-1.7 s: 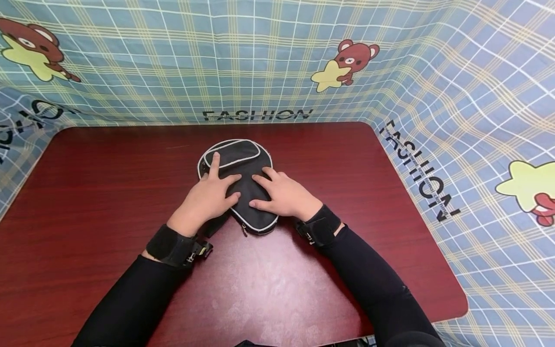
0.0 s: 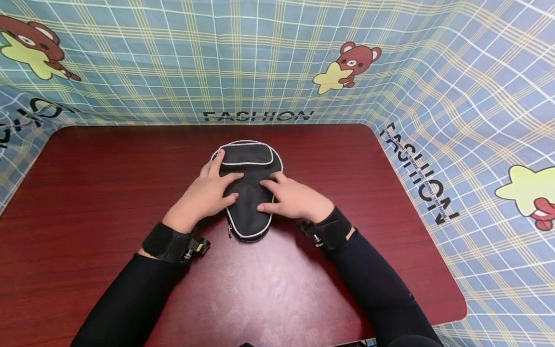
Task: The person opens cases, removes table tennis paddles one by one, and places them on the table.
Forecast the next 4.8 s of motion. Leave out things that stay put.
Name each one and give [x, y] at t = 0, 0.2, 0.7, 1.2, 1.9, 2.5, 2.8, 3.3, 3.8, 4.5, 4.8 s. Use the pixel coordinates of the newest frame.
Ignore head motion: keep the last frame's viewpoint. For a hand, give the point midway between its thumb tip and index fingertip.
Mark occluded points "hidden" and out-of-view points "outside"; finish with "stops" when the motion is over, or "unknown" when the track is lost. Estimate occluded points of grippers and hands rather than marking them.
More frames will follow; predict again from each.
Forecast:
left hand: [240, 185] [245, 188] [275, 221] [273, 223] [271, 222] [265, 221] [260, 214] [251, 209] [241, 208] [230, 203] [225, 200]
right hand: [261, 193] [275, 188] stops

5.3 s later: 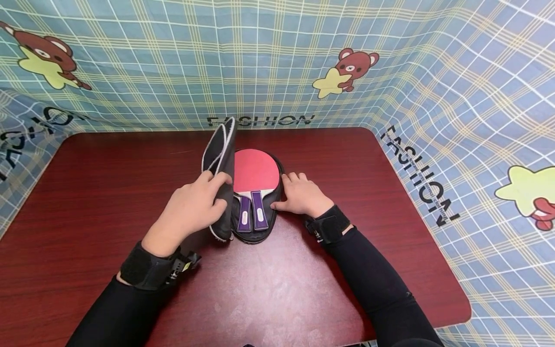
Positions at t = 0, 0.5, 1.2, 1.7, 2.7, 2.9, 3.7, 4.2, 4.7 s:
black paddle case with white piping: [238, 186] [229, 189] [221, 190] [217, 193] [215, 197] stops
left hand: [224, 191] [208, 180] [177, 166] [162, 163] [154, 172] [157, 174] [185, 177] [212, 191] [212, 192]

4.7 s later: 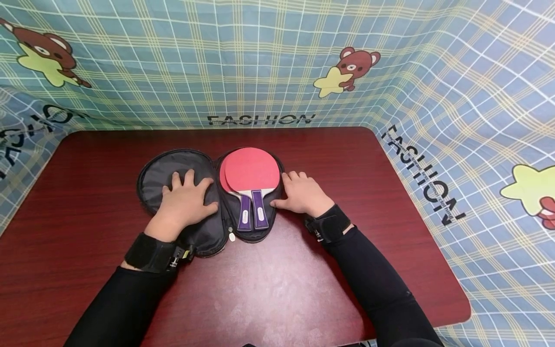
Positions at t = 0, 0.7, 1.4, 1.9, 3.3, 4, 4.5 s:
red table tennis paddle: [254, 180] [254, 180] [253, 180] [253, 181] [268, 172] [300, 159] [311, 155]
right hand: [278, 188] [269, 183] [252, 195] [254, 199] [274, 188] [304, 173] [317, 169]

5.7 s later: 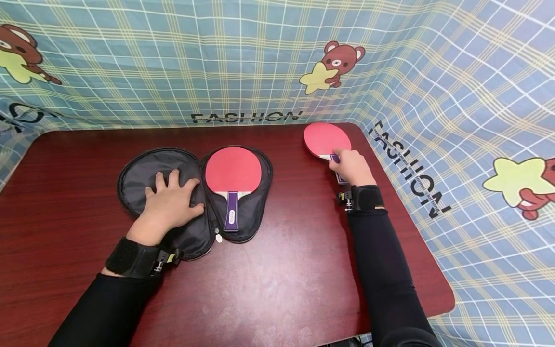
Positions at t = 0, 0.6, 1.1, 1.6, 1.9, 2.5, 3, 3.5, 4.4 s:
red table tennis paddle: [330, 148] [341, 151] stops
red table tennis paddle: [233, 180] [233, 180] [233, 180] [233, 180] [233, 180] [233, 180] [227, 181] [231, 182] [240, 168]
right hand: [334, 160] [344, 162] [344, 162] [315, 155] [282, 160] [241, 179] [226, 199] [234, 200] [249, 178]

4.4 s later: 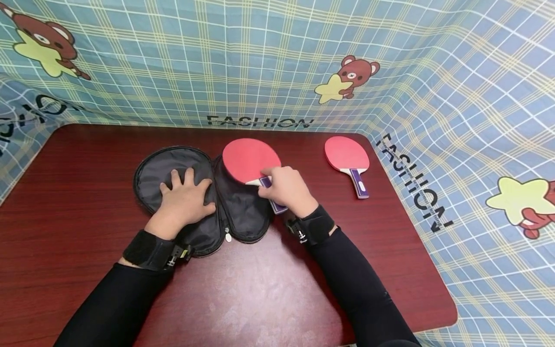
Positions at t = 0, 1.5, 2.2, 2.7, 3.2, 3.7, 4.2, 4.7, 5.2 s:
red table tennis paddle: [256, 170] [311, 158] stops
right hand: [262, 180] [312, 166] [312, 167] [303, 162] [264, 181] [253, 191] [253, 196] stops

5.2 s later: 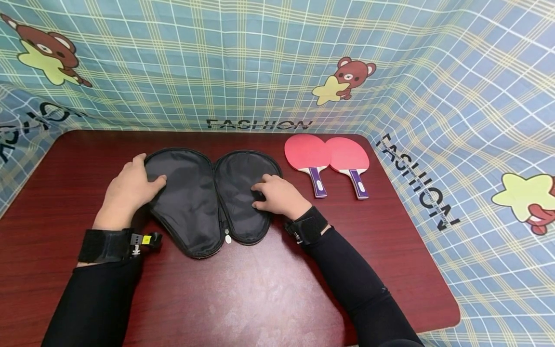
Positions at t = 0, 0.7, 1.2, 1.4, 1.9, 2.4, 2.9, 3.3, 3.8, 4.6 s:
black paddle case with white piping: [213, 198] [216, 195] [221, 194] [223, 193] [228, 191] [230, 192] [233, 190] [236, 190] [239, 189] [242, 190]
left hand: [152, 163] [159, 145] [173, 142] [180, 143] [197, 147] [204, 148] [210, 153] [216, 154] [219, 160] [222, 162]

